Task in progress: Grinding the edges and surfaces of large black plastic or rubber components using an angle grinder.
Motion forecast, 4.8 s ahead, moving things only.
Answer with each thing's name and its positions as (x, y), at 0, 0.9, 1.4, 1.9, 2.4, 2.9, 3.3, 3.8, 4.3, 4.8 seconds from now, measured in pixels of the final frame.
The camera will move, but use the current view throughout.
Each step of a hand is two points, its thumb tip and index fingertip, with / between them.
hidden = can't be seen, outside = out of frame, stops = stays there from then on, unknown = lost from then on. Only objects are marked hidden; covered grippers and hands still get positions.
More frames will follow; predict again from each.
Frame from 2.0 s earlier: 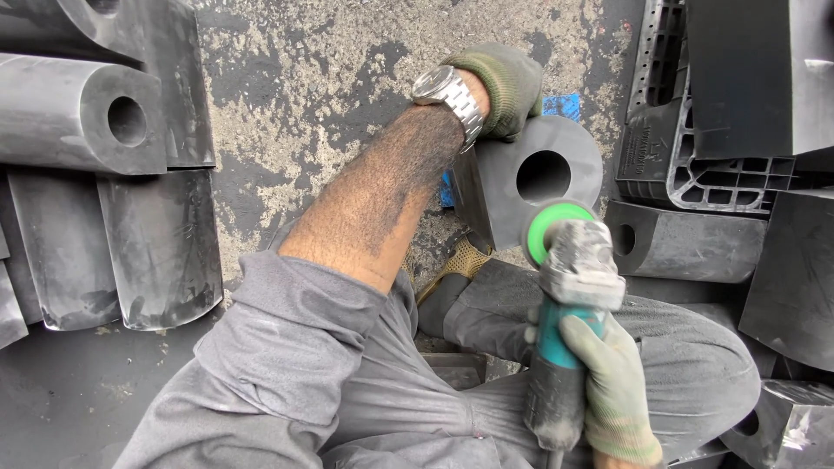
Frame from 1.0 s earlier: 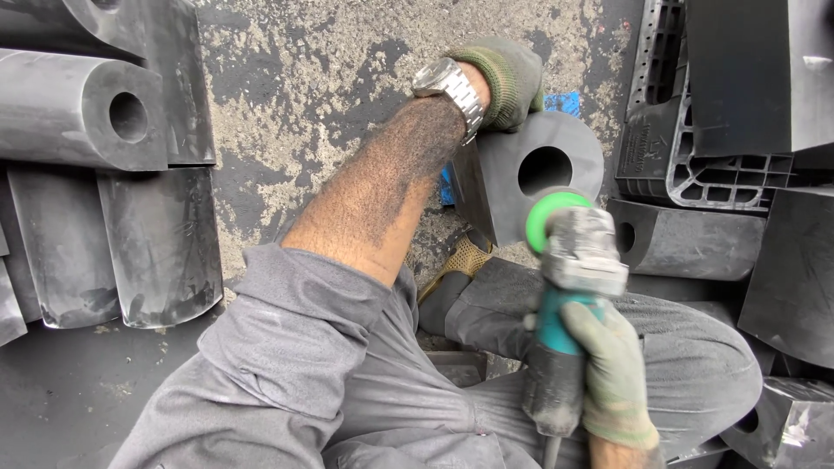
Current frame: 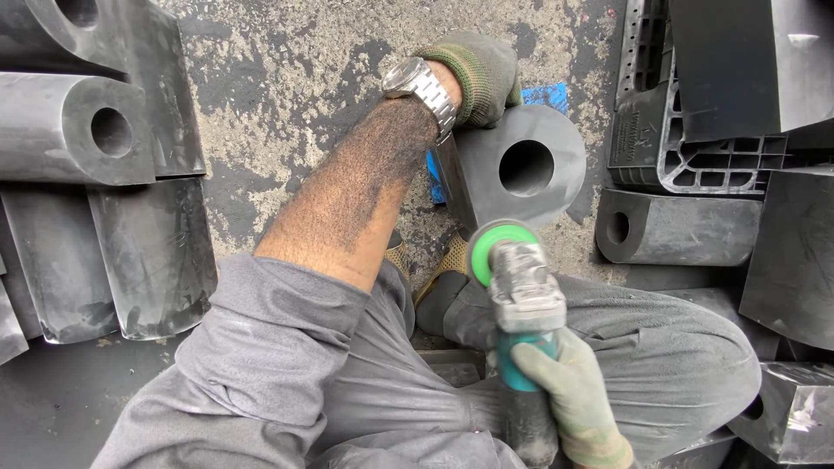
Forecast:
teal angle grinder with green disc: (524, 339) (527, 340) (558, 327) (573, 323) (595, 307) (570, 322) (536, 326) (514, 312) (533, 309) (538, 318)
left hand: (484, 111)/(509, 99) (480, 105)/(509, 97) (484, 110)/(508, 94) (482, 114)/(512, 99) (501, 149)/(468, 125) (511, 157)/(513, 103) (523, 147)/(566, 91) (478, 134)/(487, 104) (481, 130)/(488, 101) (482, 125)/(494, 103)
right hand: (517, 349)/(504, 333) (526, 347)/(515, 330) (561, 324)/(540, 310) (583, 318)/(559, 302) (600, 309)/(578, 289) (576, 330)/(548, 308) (531, 335)/(516, 317) (510, 317)/(499, 300) (532, 307)/(520, 293) (540, 317)/(528, 297)

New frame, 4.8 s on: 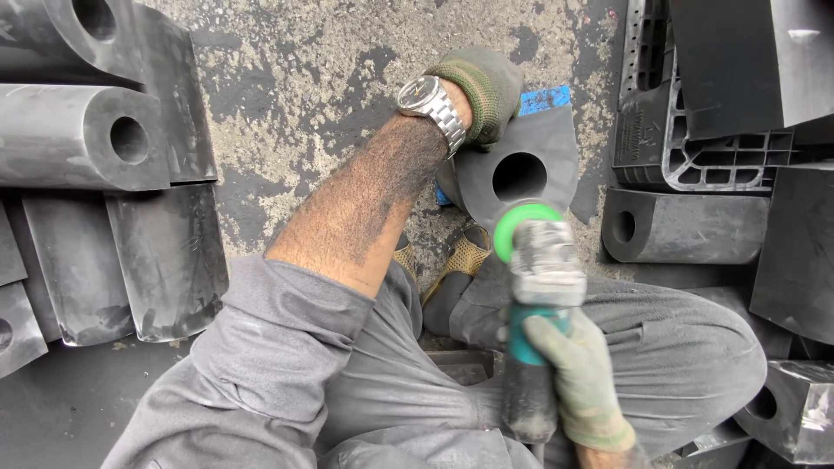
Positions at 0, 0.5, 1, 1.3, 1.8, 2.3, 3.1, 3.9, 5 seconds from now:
teal angle grinder with green disc: (538, 319) (547, 324) (541, 328) (558, 335) (558, 333) (546, 318) (558, 324) (553, 328) (582, 315)
left hand: (483, 129)/(495, 107) (487, 133)/(494, 107) (491, 129)/(499, 96) (501, 119)/(505, 92) (500, 114)/(507, 92) (497, 118)/(505, 93) (507, 104)/(509, 91) (493, 119)/(502, 90) (499, 109)/(504, 85)
right hand: (540, 317)/(528, 298) (546, 324)/(534, 308) (540, 330)/(526, 314) (550, 338)/(536, 319) (547, 335)/(534, 324) (534, 321)/(522, 308) (561, 322)/(544, 306) (544, 333)/(531, 320) (581, 318)/(561, 302)

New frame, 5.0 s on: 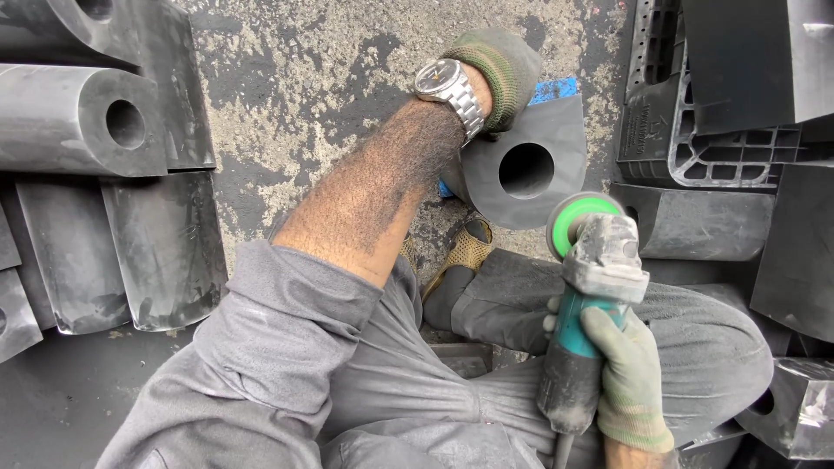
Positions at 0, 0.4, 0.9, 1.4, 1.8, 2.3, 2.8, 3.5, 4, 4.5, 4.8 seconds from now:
teal angle grinder with green disc: (588, 310) (568, 304) (570, 292) (571, 283) (553, 314) (547, 318) (546, 323) (592, 320) (529, 324) (552, 302) (546, 300)
black D-shaped rubber block with hole: (521, 164) (519, 163) (519, 163) (518, 162) (516, 162) (514, 163) (512, 162) (514, 156) (504, 158) stops
left hand: (505, 101)/(510, 77) (499, 125)/(499, 89) (497, 119)/(500, 88) (494, 122)/(500, 92) (493, 115)/(498, 89) (495, 111)/(496, 90) (492, 116)/(494, 91) (497, 162)/(471, 123) (500, 145)/(553, 79) (508, 87)/(501, 85) (498, 108)/(497, 86)
right hand: (587, 313)/(567, 297) (556, 311)/(541, 299) (562, 298)/(545, 287) (566, 287)/(546, 279) (552, 315)/(536, 302) (544, 321)/(531, 308) (544, 328)/(529, 316) (597, 319)/(568, 301) (521, 329)/(512, 316) (552, 300)/(538, 285) (532, 308)/(520, 294)

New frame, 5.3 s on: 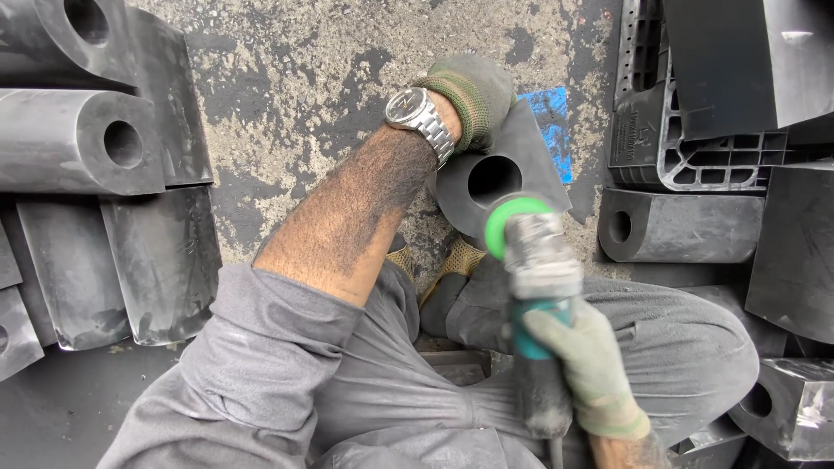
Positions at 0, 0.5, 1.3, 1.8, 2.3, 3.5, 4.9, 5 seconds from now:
teal angle grinder with green disc: (541, 313) (537, 326) (542, 332) (545, 316) (547, 326) (660, 346) (502, 202) (474, 186)
black D-shaped rubber block with hole: (499, 173) (495, 170) (495, 172) (495, 174) (494, 176) (525, 192) (471, 122) (472, 115)
left hand: (483, 135)/(484, 106) (474, 135)/(477, 112) (475, 127)/(477, 104) (481, 123)/(482, 102) (495, 100)/(490, 91) (517, 236)/(501, 208) (418, 156)/(406, 150) (406, 167)/(378, 157)
right hand: (526, 323)/(517, 307) (521, 335)/(511, 315) (542, 331)/(526, 318) (543, 312)/(527, 299) (541, 325)/(525, 312) (690, 357)/(649, 312) (488, 204)/(485, 206) (455, 185)/(456, 186)

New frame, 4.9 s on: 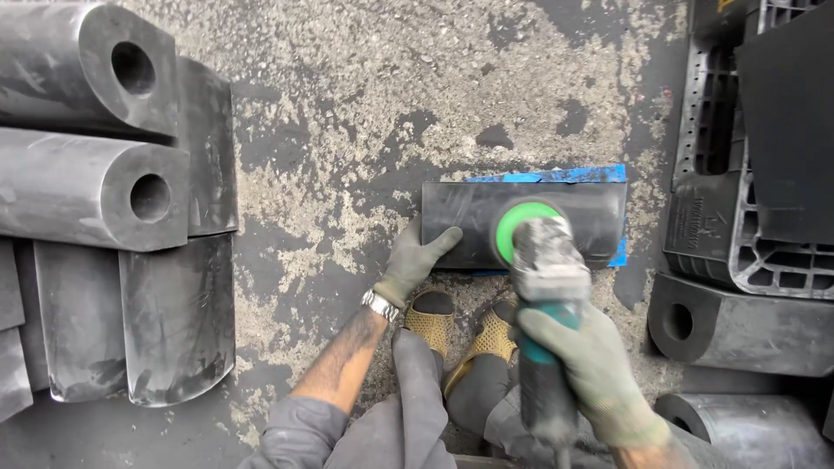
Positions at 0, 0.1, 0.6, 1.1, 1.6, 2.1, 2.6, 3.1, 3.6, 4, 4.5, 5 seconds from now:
teal angle grinder with green disc: (547, 317) (519, 295) (421, 262) (426, 261) (439, 261) (464, 259) (527, 261) (520, 265) (558, 269) (657, 276) (824, 331) outside
black D-shaped rubber block with hole: (524, 225) (525, 218) (525, 218) (525, 218) (525, 218) (525, 218) (525, 218) (525, 218) (525, 218) (525, 218) (517, 229) (460, 250)
left hand: (457, 237)/(444, 221) (443, 245)/(414, 226) (423, 316)/(440, 313) (427, 310)/(442, 310) (439, 313)/(451, 317) (462, 311)/(465, 318) (511, 323)/(531, 312) (507, 329)/(519, 319) (543, 331)/(557, 320) (609, 317)/(610, 309) (593, 263)/(598, 248) (477, 313)/(477, 280)
right hand: (532, 320)/(526, 313) (499, 294)/(498, 288) (397, 256)/(408, 247) (404, 252)/(409, 244) (417, 249)/(425, 241) (443, 249)/(448, 242) (515, 246)/(510, 244) (508, 252)/(505, 247) (554, 253)/(548, 250) (673, 254)/(647, 249) outside/(812, 293) outside

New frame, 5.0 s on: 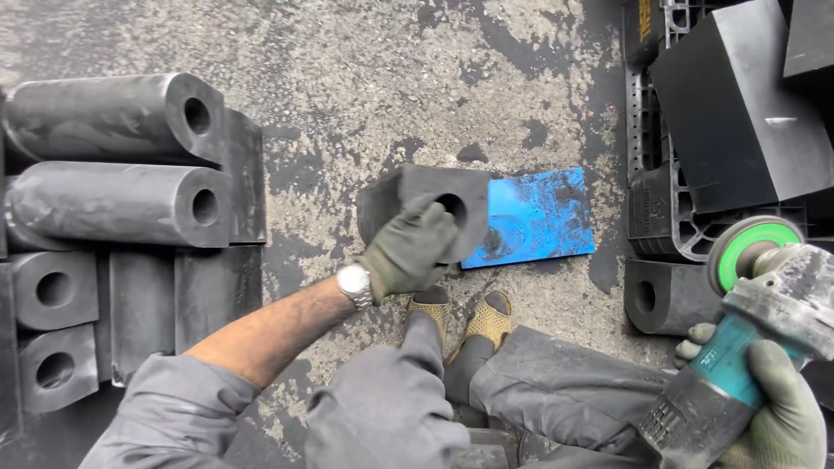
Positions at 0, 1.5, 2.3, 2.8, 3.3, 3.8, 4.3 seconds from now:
teal angle grinder with green disc: (743, 352) (680, 316) (643, 331) (568, 380) (541, 371) (545, 369) (557, 360)
black D-shaped rubber block with hole: (425, 215) (463, 197) (521, 225) stops
left hand: (443, 262)/(440, 236) (490, 236)/(465, 212) (509, 273)/(523, 203) (479, 283)/(527, 189) (496, 204)/(501, 188) (501, 199)/(492, 200) (505, 198)/(490, 197)
right hand: (761, 342)/(737, 313) (703, 309)/(646, 291) (654, 324)/(621, 306) (564, 375)/(545, 364) (531, 367)/(520, 363) (533, 365)/(524, 358) (548, 356)/(536, 346)

